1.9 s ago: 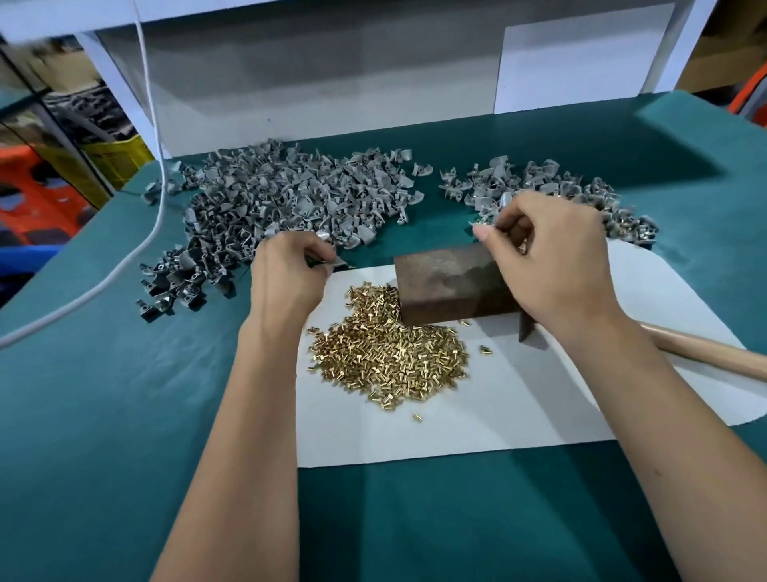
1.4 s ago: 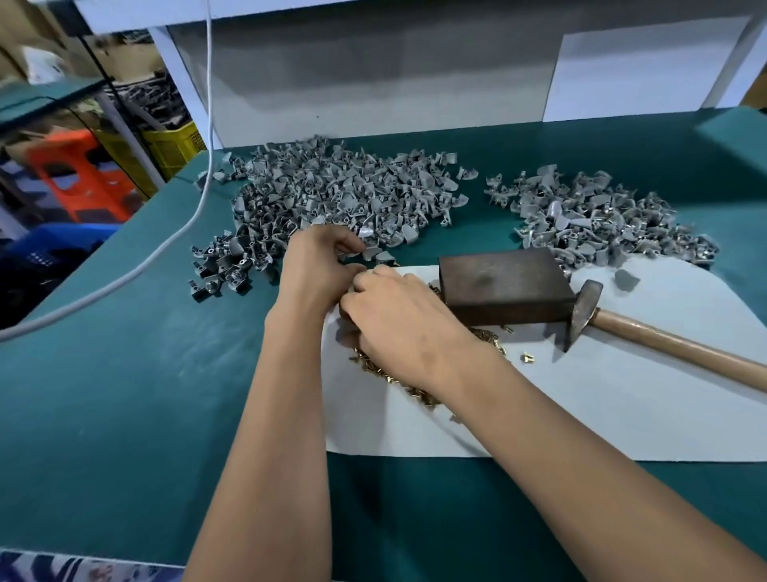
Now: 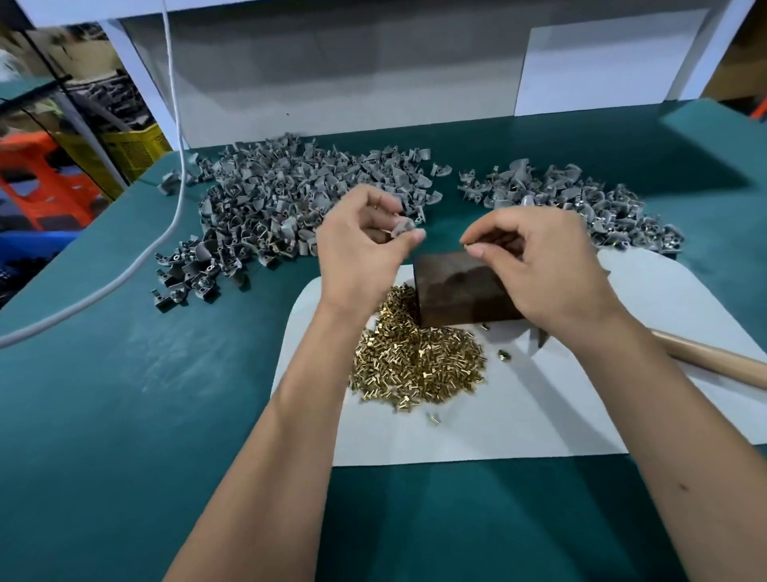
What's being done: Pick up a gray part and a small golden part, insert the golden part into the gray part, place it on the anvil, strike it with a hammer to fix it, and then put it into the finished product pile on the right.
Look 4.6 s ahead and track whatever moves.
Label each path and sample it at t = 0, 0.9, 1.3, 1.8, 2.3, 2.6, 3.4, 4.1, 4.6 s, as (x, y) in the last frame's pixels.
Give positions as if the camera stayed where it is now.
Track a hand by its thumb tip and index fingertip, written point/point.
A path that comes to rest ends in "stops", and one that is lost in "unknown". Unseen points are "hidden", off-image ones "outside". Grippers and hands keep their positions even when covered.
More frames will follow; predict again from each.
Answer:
small gray plastic part: (404, 227) (464, 237) (471, 241) (480, 247) (474, 239) (472, 240) stops
left hand: (420, 233)/(401, 217) (459, 246)/(450, 234) (462, 252)/(463, 237) (473, 260)/(475, 235) (469, 255)/(469, 231) (466, 250)/(470, 227) (464, 253)/(462, 238) (465, 253)/(460, 241) (457, 233)/(465, 237)
right hand: (475, 244)/(465, 240) (478, 244)/(473, 240) (482, 246)/(476, 242) (493, 247)/(482, 241) (489, 241)/(479, 237) (492, 241)/(481, 238) (486, 244)/(480, 240) (485, 243)/(479, 242) (487, 239)/(481, 234)

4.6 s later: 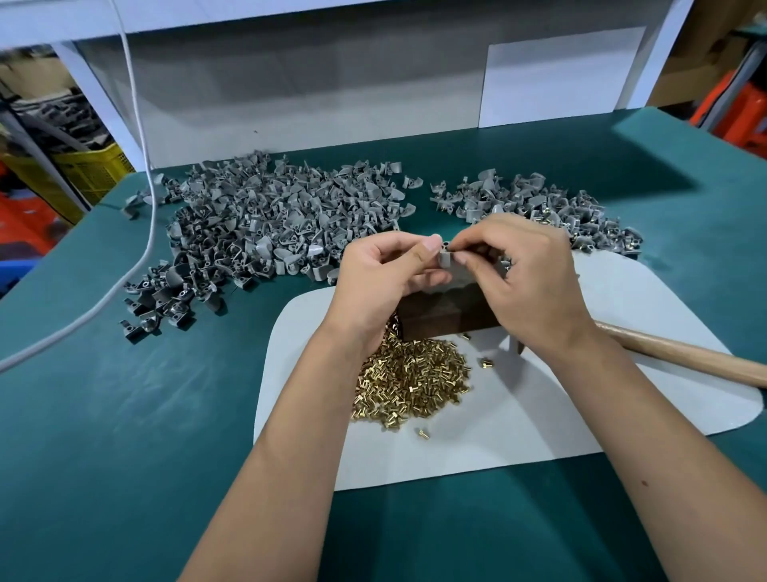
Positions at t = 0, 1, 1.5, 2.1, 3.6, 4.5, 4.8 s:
wooden-handled hammer: (647, 344) (647, 344) (647, 344) (545, 299) (691, 305) (703, 323) (718, 344)
small gray plastic part: (445, 256) (458, 254) (456, 259) (463, 278) stops
small brass rivet: hidden hidden (461, 258) (469, 275) hidden hidden hidden
left hand: (433, 246)/(441, 250) (456, 273)/(458, 261) (463, 273)/(455, 259) (454, 271)/(462, 266) (452, 288)/(447, 281) stops
right hand: (462, 251)/(456, 246) (472, 252)/(464, 251) (471, 248)/(464, 260) (558, 308)/(577, 315) (474, 245)/(482, 254) (479, 242)/(492, 256) (481, 243)/(496, 259)

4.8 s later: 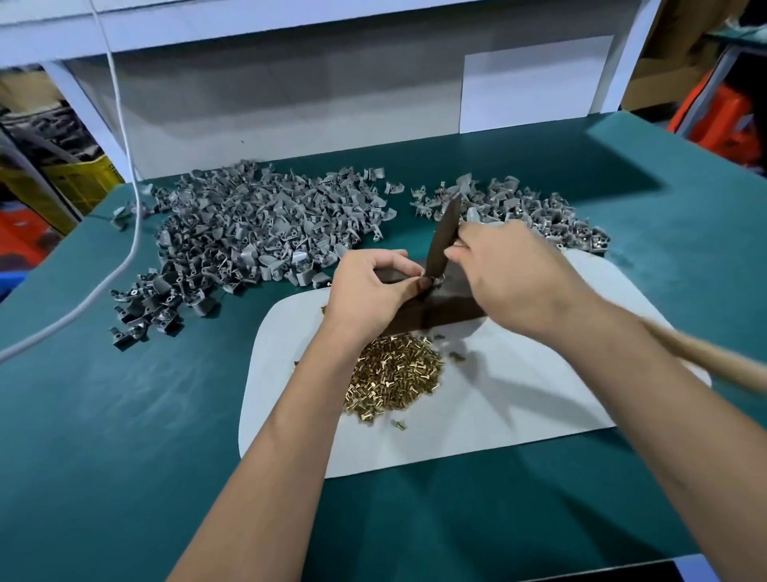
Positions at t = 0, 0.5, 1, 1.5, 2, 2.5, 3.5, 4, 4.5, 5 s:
wooden-handled hammer: (657, 334) (665, 281) (724, 327) (597, 333) stops
small gray plastic part: hidden hidden hidden hidden hidden hidden (275, 256) (411, 248) (420, 252) (425, 254)
left hand: (427, 285)/(422, 277) (426, 284)/(428, 277) (426, 272)/(434, 276) (425, 269)/(433, 272) (283, 275)/(299, 265) (299, 281)/(330, 264) (292, 249)/(298, 243) (403, 250)/(406, 241) (414, 262)/(407, 246) (419, 266)/(417, 248)
right hand: (450, 246)/(465, 261) (462, 245)/(489, 259) (516, 330)/(526, 325) (427, 275)/(426, 263) (480, 241)/(508, 238) (335, 281)/(332, 280) (333, 253)/(327, 249) (417, 257)/(428, 239) (433, 251)/(450, 237) (446, 264)/(440, 264)

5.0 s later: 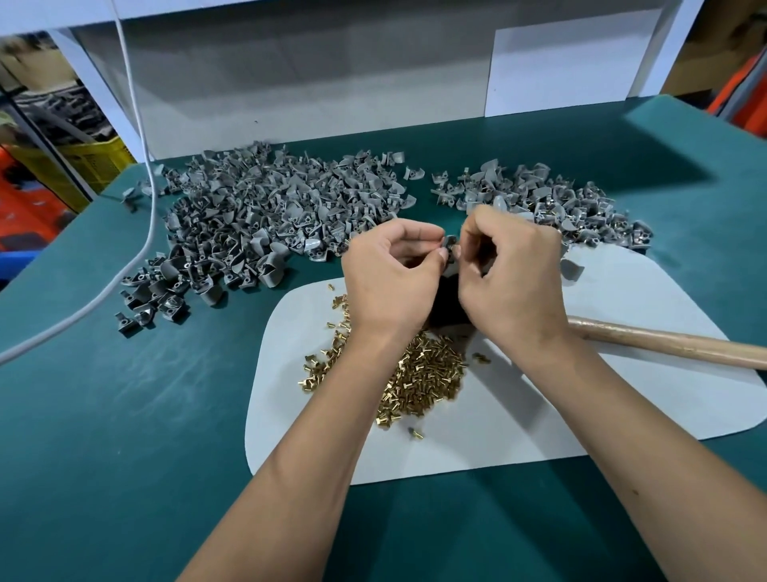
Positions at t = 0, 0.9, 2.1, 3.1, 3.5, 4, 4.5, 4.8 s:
wooden-handled hammer: (647, 340) (647, 340) (647, 340) (541, 302) (761, 343) (725, 321) (706, 278) (696, 272)
small gray plastic part: (451, 245) (441, 233) (446, 247) (470, 268) stops
small brass rivet: hidden hidden (453, 248) (468, 266) stops
left hand: (443, 258)/(442, 238) (438, 246)/(438, 226) (447, 270)/(443, 232) (457, 271)/(454, 258) (458, 272)/(460, 268) stops
right hand: (474, 256)/(468, 256) (459, 235)/(455, 232) (461, 246)/(451, 246) (559, 313)/(576, 312) (502, 224)/(524, 256) (500, 202)/(505, 218) (509, 201)/(516, 215) (502, 202)/(510, 214)

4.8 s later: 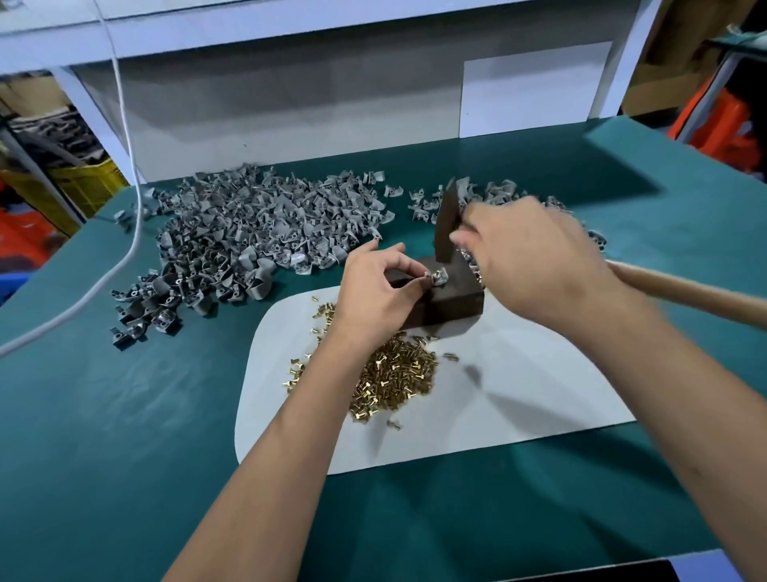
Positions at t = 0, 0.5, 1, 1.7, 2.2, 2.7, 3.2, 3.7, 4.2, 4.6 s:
wooden-handled hammer: (629, 275) (614, 309) (502, 305) (605, 329) stops
small gray plastic part: (439, 276) (438, 279) (436, 275) (421, 260) hidden hidden hidden hidden hidden hidden
small gray plastic part: hidden hidden hidden hidden hidden hidden hidden (298, 259) (398, 250) (411, 262)
left hand: (425, 282)/(429, 275) (425, 282)/(428, 276) (424, 278)/(430, 278) (408, 257)/(417, 261) (314, 285)/(331, 270) (275, 292)/(291, 277) (255, 293)/(273, 271) (287, 245)/(292, 239) (400, 267)/(396, 245) (410, 278)/(410, 254)
right hand: (462, 218)/(470, 228) (451, 244)/(464, 255) (518, 321)/(530, 309) (422, 259)/(422, 257) (476, 231)/(488, 242) (333, 289)/(333, 290) (323, 283)/(305, 275) (310, 267)/(303, 265) (422, 256)/(422, 240) (422, 262)/(432, 239)

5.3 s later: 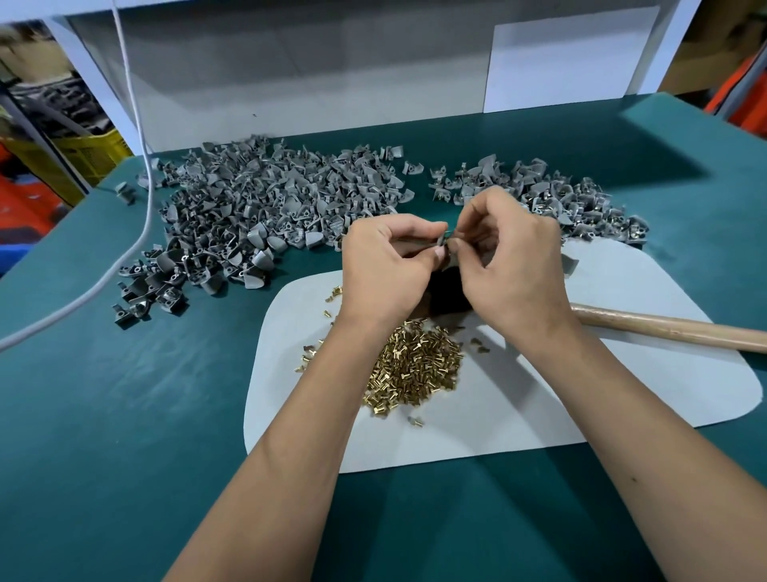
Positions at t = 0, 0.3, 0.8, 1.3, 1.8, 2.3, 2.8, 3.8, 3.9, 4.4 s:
small gray plastic part: (443, 244) (445, 235) (444, 229) (440, 231) (439, 239) (441, 240) (440, 232) (446, 257) (446, 257) (454, 264)
small brass rivet: (450, 241) (452, 239) hidden hidden hidden hidden (449, 236) hidden hidden (449, 261)
left hand: (439, 258)/(445, 236) (443, 255)/(442, 230) (428, 220)/(443, 235) (439, 254)/(437, 222) (439, 263)/(437, 235) (446, 264)/(441, 234) (446, 258)/(441, 225) (447, 266)/(440, 258) (448, 265)/(443, 256) (446, 272)/(443, 261)
right hand: (462, 241)/(462, 229) (459, 240)/(453, 220) (463, 227)/(459, 227) (460, 234)/(456, 233) (456, 242)/(449, 241) (458, 241)/(452, 241) (460, 233)/(452, 231) (453, 243)/(445, 249) (455, 246)/(449, 251) (543, 321)/(559, 309)

